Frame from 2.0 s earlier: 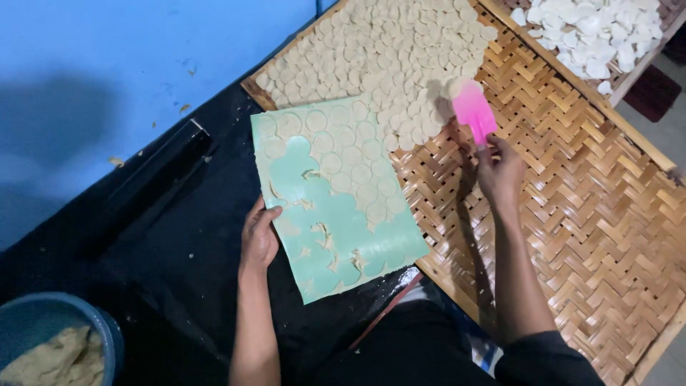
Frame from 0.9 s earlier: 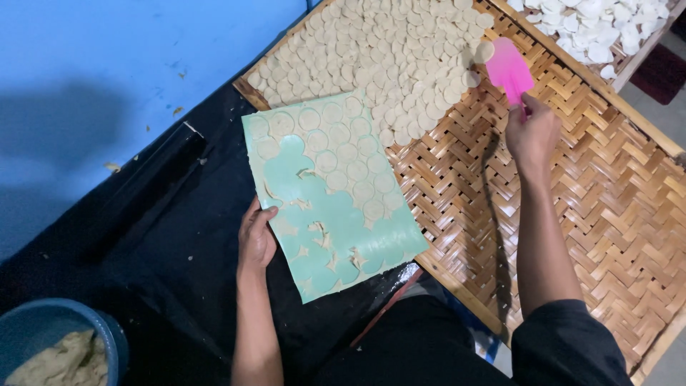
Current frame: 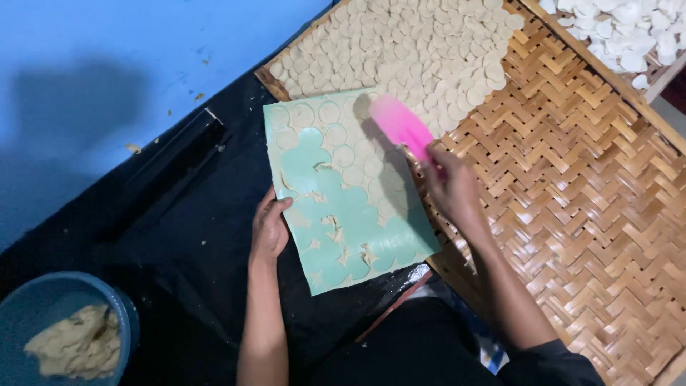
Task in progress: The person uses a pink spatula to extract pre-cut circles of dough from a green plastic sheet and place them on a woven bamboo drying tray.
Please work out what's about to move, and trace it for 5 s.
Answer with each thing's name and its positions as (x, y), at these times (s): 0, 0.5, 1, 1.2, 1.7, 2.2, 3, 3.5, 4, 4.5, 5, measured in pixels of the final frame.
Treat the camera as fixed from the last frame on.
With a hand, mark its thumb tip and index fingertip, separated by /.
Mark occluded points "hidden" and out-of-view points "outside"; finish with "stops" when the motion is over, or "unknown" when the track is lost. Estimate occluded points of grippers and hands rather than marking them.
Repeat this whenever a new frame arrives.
pink spatula: (403, 128) (369, 128) (360, 129) (356, 127) (365, 124) (526, 85) (533, 79) (402, 119) (344, 127) (344, 128) (334, 129)
dough circle: (329, 113) (329, 113) (329, 113) (330, 112) (337, 104) (507, 62) (507, 65) hidden hidden hidden hidden
right hand: (429, 162)/(430, 146) (390, 164)/(392, 144) (381, 160)/(380, 147) (378, 160)/(380, 146) (384, 164)/(380, 152) (530, 116)/(540, 111) (536, 115)/(546, 98) (429, 158)/(428, 143) (373, 163)/(374, 145) (370, 159)/(371, 145) (357, 159)/(359, 146)

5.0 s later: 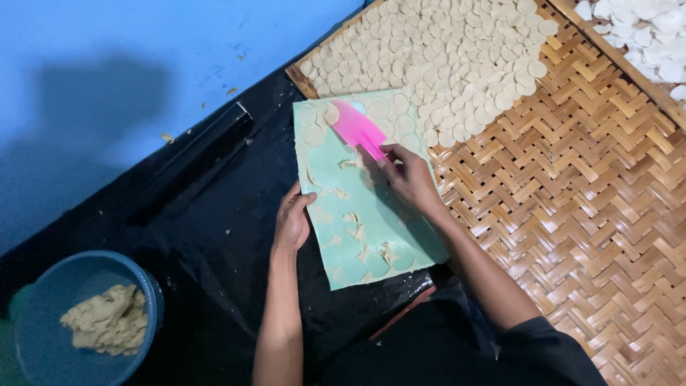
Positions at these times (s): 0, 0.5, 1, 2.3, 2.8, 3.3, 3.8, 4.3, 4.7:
pink spatula: (359, 131) (362, 133) (363, 183) (457, 135) (573, 86) (574, 74) (567, 71) (586, 70) (389, 143)
dough circle: (331, 114) (334, 113) (331, 175) (434, 110) (553, 62) (553, 58) (549, 62) (549, 62) hidden
left hand: (313, 195)/(318, 172) (312, 195)/(318, 173) (310, 195)/(312, 170) (323, 194)/(319, 175) stops
right hand: (380, 161)/(383, 148) (385, 172)/(382, 161) (395, 212)/(390, 201) (470, 174)/(473, 162) (577, 115)/(586, 112) (584, 108)/(590, 97) (586, 115)/(586, 83) (589, 105)/(599, 81) (429, 181)/(419, 159)

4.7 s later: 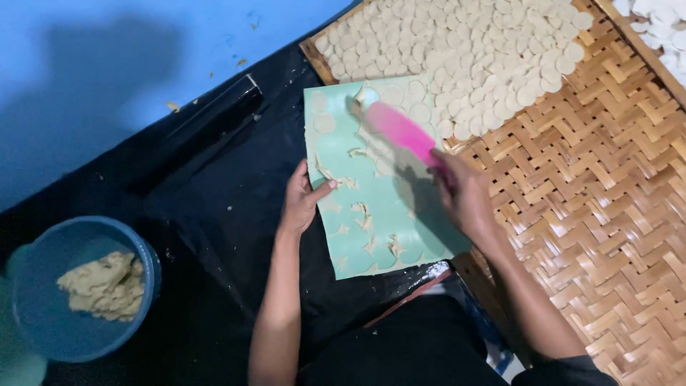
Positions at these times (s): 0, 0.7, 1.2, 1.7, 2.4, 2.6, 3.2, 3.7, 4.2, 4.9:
pink spatula: (404, 132) (357, 134) (356, 136) (483, 120) (606, 70) (609, 67) (603, 75) (575, 113) (376, 176) (358, 176)
green plastic sheet: (384, 175) (381, 177) (379, 177) (382, 179) (379, 181) (379, 181) (381, 181) (382, 195) (379, 179) (384, 174)
dough circle: (324, 123) (324, 123) (321, 126) (461, 98) (584, 40) (582, 43) (580, 47) hidden hidden hidden
left hand: (334, 183)/(327, 159) (338, 185)/(327, 158) (338, 183)/(327, 159) (340, 184)/(330, 159) (337, 182)/(329, 163) (336, 182)/(329, 162) (340, 178)/(332, 158) (347, 179)/(338, 149) (329, 166)/(318, 143) (327, 159)/(326, 141)
right hand: (442, 175)/(434, 151) (386, 169)/(382, 147) (385, 167)/(383, 153) (498, 164)/(496, 151) (604, 104)/(610, 99) (609, 99)/(617, 90) (602, 111)/(613, 95) (570, 161)/(585, 143) (398, 214)/(403, 198) (384, 209)/(383, 192)

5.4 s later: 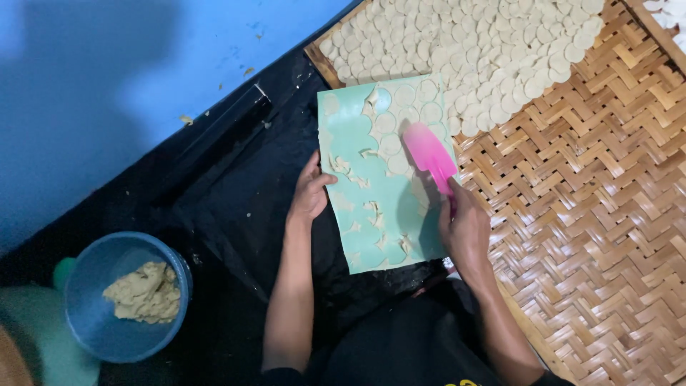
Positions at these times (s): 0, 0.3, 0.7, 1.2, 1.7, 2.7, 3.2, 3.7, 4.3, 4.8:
pink spatula: (430, 154) (429, 160) (419, 159) (424, 152) (373, 122) (404, 102) (489, 85) outside outside outside
dough circle: (389, 145) (389, 145) (389, 143) (392, 137) (392, 140) (392, 146) (478, 128) (598, 39) outside outside
right hand: (448, 200)/(452, 177) (447, 203)/(450, 181) (441, 195)/(440, 179) (442, 191)/(443, 177) (390, 167)/(400, 152) (404, 147)/(410, 143) (484, 133)/(491, 129) (599, 47)/(610, 41) outside outside

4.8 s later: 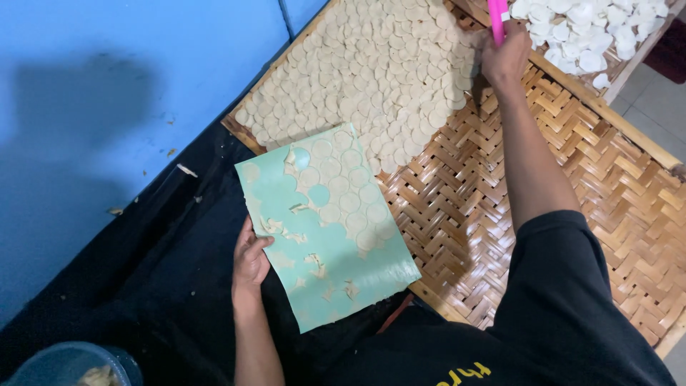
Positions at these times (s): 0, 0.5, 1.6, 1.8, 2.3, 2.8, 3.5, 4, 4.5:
pink spatula: (497, 15) (481, 15) (500, 21) (499, 21) (391, 165) (357, 167) (352, 172) (349, 167) (450, 77)
green plastic sheet: (326, 226) (326, 226) (324, 227) (324, 226) (333, 209) stops
dough circle: (309, 177) (309, 177) (309, 177) (309, 177) (309, 177) (309, 177) (309, 177) (314, 156) (428, 57)
left hand: (270, 239)/(264, 206) (271, 238)/(264, 204) (268, 239)/(264, 206) (268, 237)/(263, 204) (275, 211)/(276, 180) (272, 212)/(272, 179) stops
right hand: (491, 34)/(499, 29) (483, 39)/(493, 39) (494, 39)/(499, 38) (494, 43)/(500, 33) (413, 196)/(418, 186) (382, 204)/(382, 185) (372, 200)/(375, 192) (369, 198)/(369, 190) (459, 111)/(468, 104)

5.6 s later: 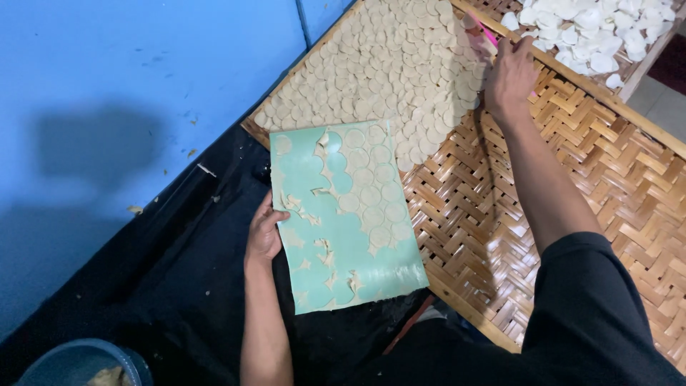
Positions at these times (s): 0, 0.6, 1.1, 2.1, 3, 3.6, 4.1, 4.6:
pink spatula: (486, 36) (498, 28) (392, 150) (379, 151) (331, 125) (358, 97) (346, 108) (361, 96)
right hand: (497, 68)/(508, 46) (516, 70)/(518, 38) (412, 180)/(417, 168) (396, 180)/(393, 179) (360, 155)/(357, 133) (364, 143)/(365, 133) (363, 147)/(362, 138) (356, 139)/(367, 134)

